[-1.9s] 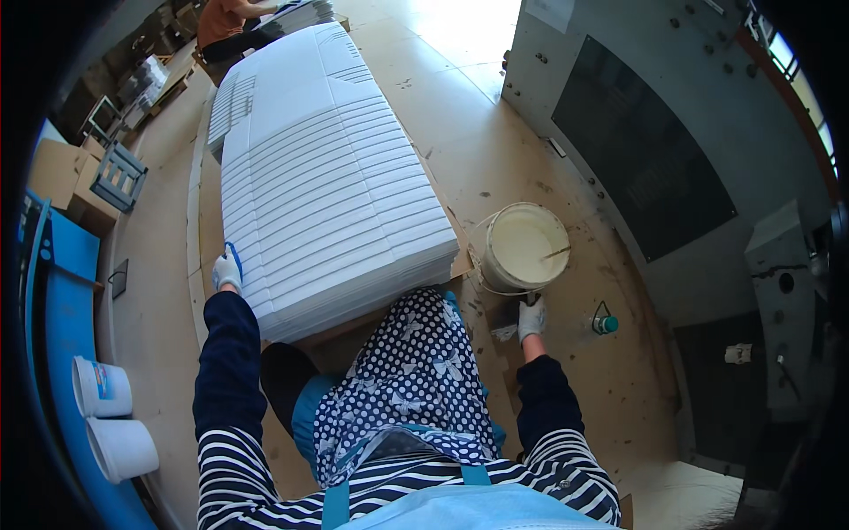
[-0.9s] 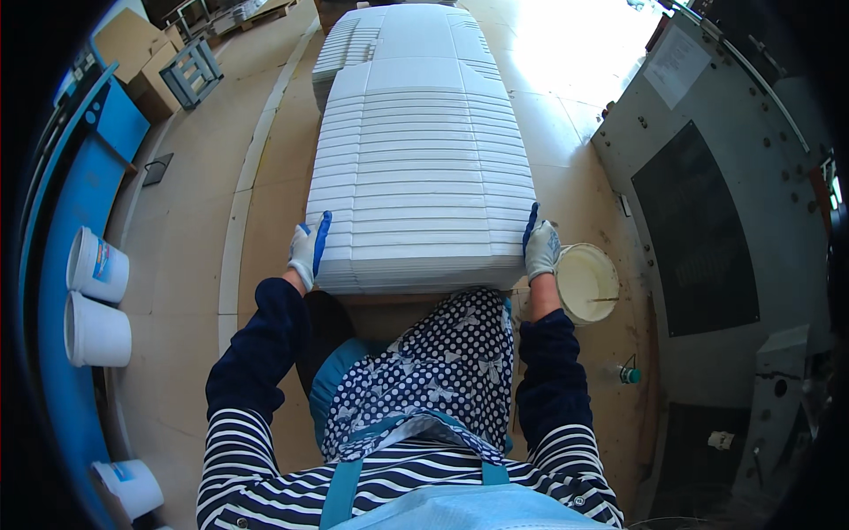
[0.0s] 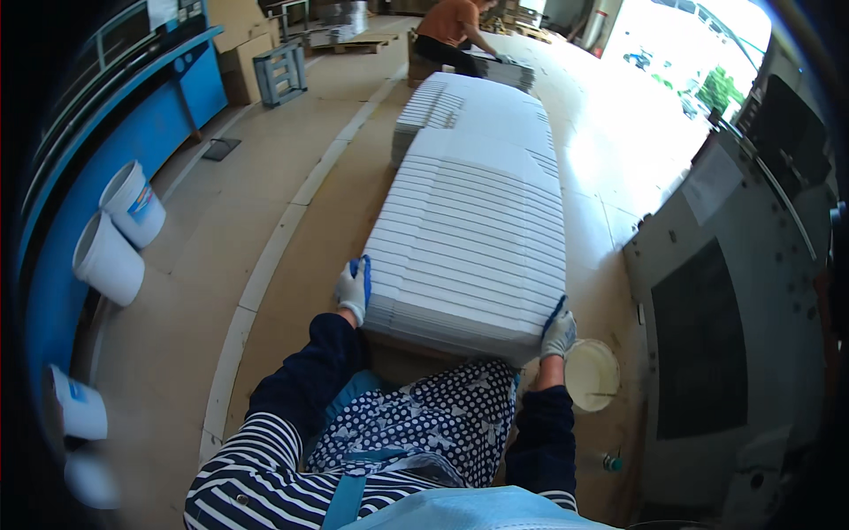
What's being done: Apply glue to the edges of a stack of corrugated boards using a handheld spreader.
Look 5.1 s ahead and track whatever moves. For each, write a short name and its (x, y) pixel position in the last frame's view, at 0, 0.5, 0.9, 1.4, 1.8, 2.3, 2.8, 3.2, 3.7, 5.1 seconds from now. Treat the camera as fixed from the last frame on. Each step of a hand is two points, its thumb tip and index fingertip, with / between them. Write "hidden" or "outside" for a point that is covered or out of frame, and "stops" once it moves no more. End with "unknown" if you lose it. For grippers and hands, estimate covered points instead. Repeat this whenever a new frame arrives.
left hand: (360, 261)/(353, 263) (329, 293)/(329, 290) (323, 293)/(324, 290) (329, 287)/(331, 285) (331, 284)/(332, 283) (340, 295)/(350, 291) (348, 291)/(350, 286) (351, 289)/(354, 284) (350, 289)/(355, 284) (362, 286)/(366, 283)
right hand: (564, 299)/(559, 314) (553, 308)/(548, 325) (551, 316)/(544, 333) (556, 312)/(551, 326) (558, 308)/(555, 322) (565, 298)/(561, 315) (565, 291)/(562, 305) (569, 292)/(563, 307) (566, 292)/(563, 307) (574, 292)/(569, 307)

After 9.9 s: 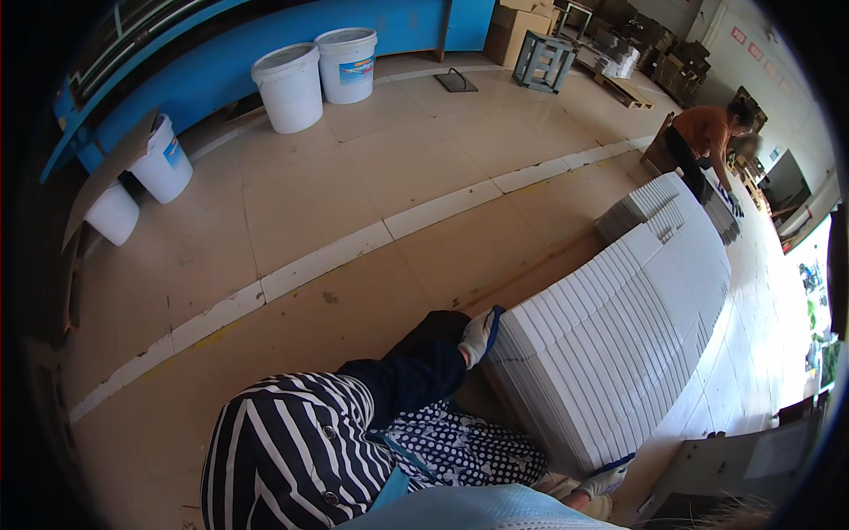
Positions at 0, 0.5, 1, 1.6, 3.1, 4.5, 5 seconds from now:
left hand: (493, 314)/(497, 311) (497, 312)/(500, 311) (500, 311)/(503, 310) (499, 311)/(503, 309) (535, 303)/(530, 299) (545, 308)/(543, 304) (545, 296)/(543, 297)
right hand: (631, 459)/(625, 458) (636, 455)/(627, 456) (636, 455)/(628, 456) (638, 453)/(630, 453) (659, 441)/(645, 447) stops

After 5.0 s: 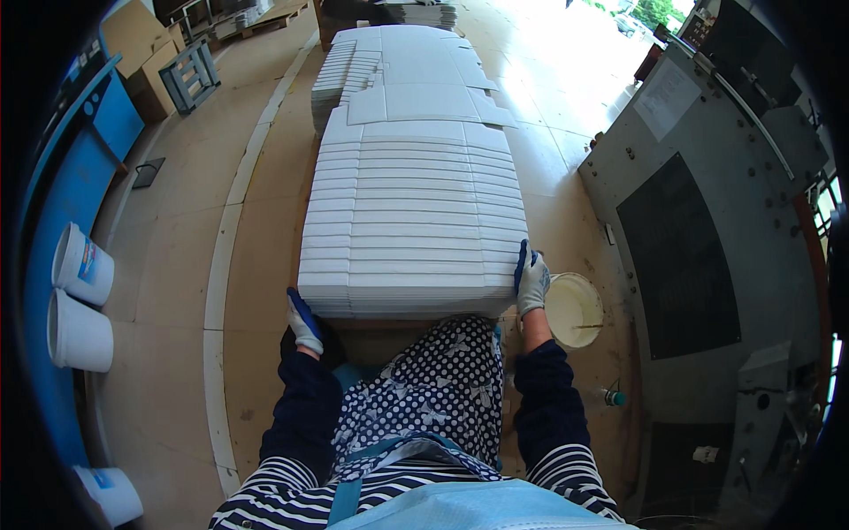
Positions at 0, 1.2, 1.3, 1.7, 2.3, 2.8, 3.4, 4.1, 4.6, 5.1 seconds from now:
fanned bunch of white corrugated boards: (411, 195) (411, 195) (411, 195) (407, 195) (430, 192) (419, 190) (417, 211) (411, 221) (412, 219) (427, 202)
left hand: (288, 289)/(297, 283) (295, 255)/(323, 258) (288, 263)/(308, 264) (305, 246)/(316, 253) (319, 227)/(332, 238) (299, 192)/(302, 202) (300, 226)/(301, 231) (320, 252)/(318, 258) (307, 247)/(323, 259) (313, 226)/(327, 235)
right hand: (531, 243)/(529, 256) (543, 248)/(520, 252) (544, 252)/(524, 259) (535, 253)/(527, 254) (547, 235)/(533, 241) (561, 205)/(551, 221) (541, 215)/(531, 227) (524, 250)/(522, 272) (537, 249)/(524, 270) (545, 228)/(526, 239)

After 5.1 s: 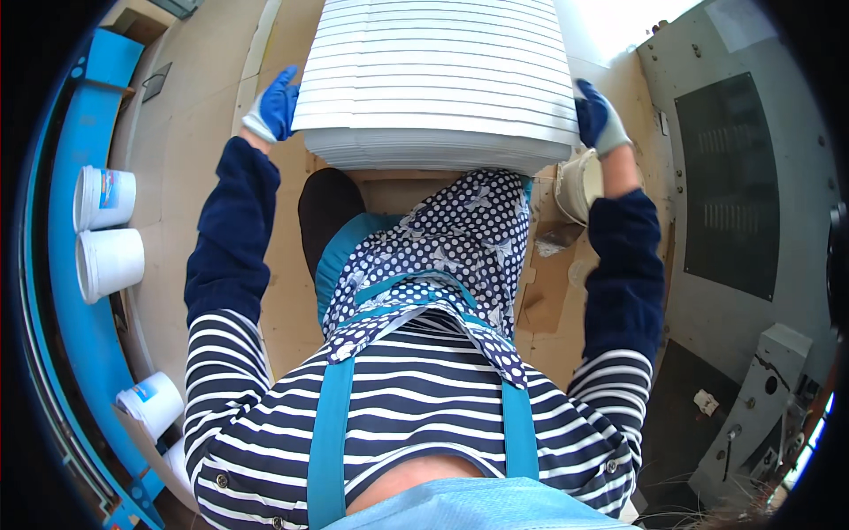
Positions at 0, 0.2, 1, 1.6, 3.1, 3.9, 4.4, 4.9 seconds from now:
fanned bunch of white corrugated boards: (438, 34) (427, 35) (430, 42) (426, 52) (436, 23) (425, 41) (410, 49) (422, 33)
left hand: (301, 73)/(320, 79) (303, 78)/(305, 82) (288, 75)/(291, 79) (310, 93)/(314, 99) (295, 56)/(296, 63) (311, 89)/(311, 100) (286, 101)/(297, 102) (284, 77)/(306, 84)
right hand: (584, 78)/(560, 86) (559, 67)/(559, 79) (575, 55)/(563, 74) (554, 99)/(555, 120) (582, 48)/(572, 67) (554, 94)/(558, 120) (561, 93)/(560, 119) (595, 85)/(568, 92)

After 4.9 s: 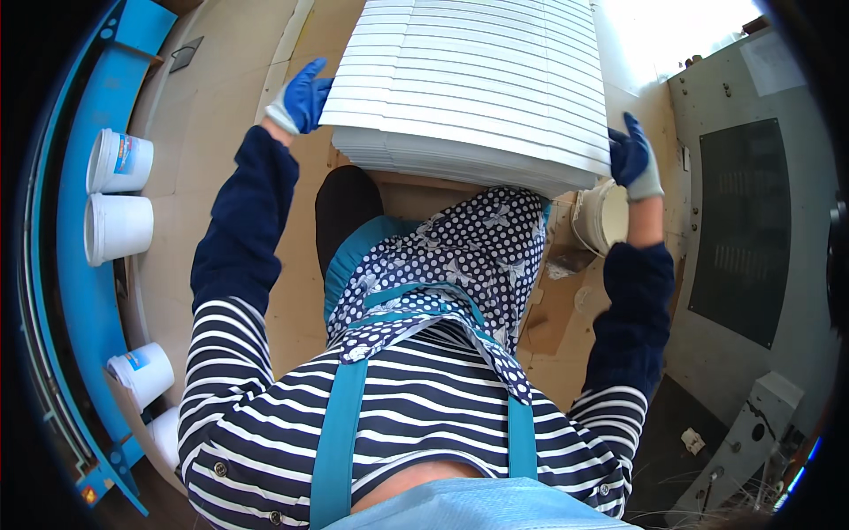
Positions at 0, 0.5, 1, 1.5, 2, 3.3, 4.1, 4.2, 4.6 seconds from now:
fanned bunch of white corrugated boards: (472, 45) (492, 38) (488, 53) (480, 58) (474, 56) (481, 48) (479, 57) (471, 54) (477, 64)
left hand: (332, 66)/(352, 77) (338, 32)/(344, 43) (350, 59)/(347, 69) (367, 86)/(363, 96) (354, 66)/(356, 71) (358, 72)/(357, 66) (351, 67)/(343, 66) (353, 70)/(346, 72) (364, 94)/(370, 99)
right hand: (629, 119)/(602, 122) (637, 87)/(623, 99) (618, 91)/(604, 106) (597, 120)/(593, 143) (600, 107)/(594, 127) (602, 104)/(604, 111) (588, 103)/(593, 115) (583, 100)/(587, 112) (592, 127)/(592, 143)

